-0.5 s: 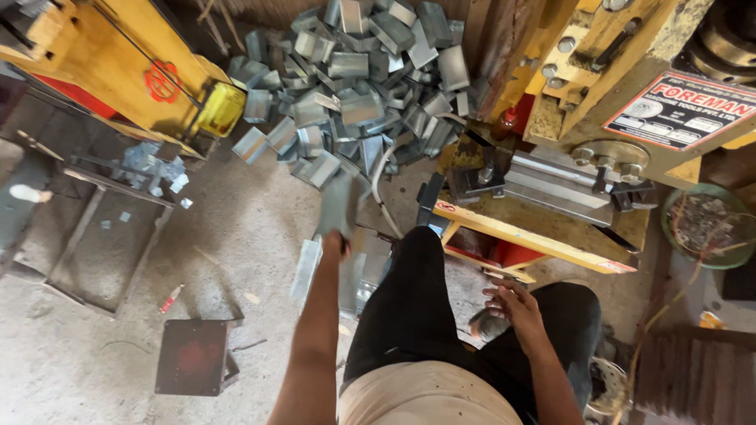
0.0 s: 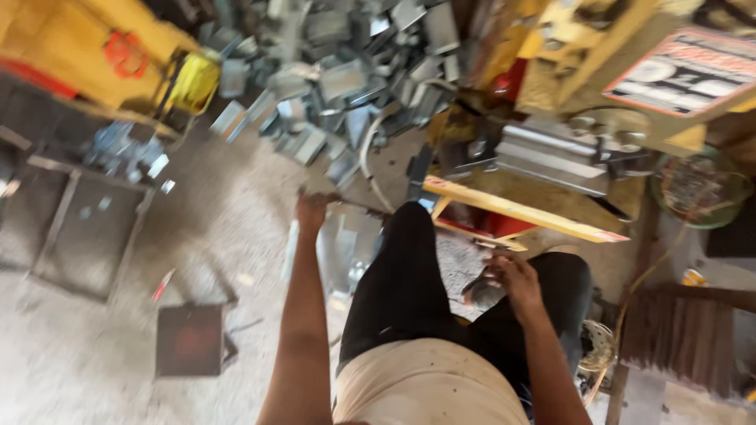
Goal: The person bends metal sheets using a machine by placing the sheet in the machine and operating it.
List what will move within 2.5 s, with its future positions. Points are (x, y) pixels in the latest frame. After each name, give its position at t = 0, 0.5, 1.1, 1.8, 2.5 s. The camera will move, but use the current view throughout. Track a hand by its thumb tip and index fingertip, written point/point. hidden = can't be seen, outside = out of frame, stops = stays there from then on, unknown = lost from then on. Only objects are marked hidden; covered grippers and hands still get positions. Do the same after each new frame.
flat notched metal sheet: (334, 251) (321, 240) (327, 243) (467, 217) (537, 198)
left hand: (334, 190)/(310, 169) (313, 257)/(273, 240) (310, 233)/(286, 221) (417, 193)/(407, 177) (480, 218)/(462, 196)
right hand: (501, 258)/(493, 253) (503, 253)/(495, 246) (498, 251)/(490, 246) (521, 286)/(502, 252) (572, 238)/(578, 225)

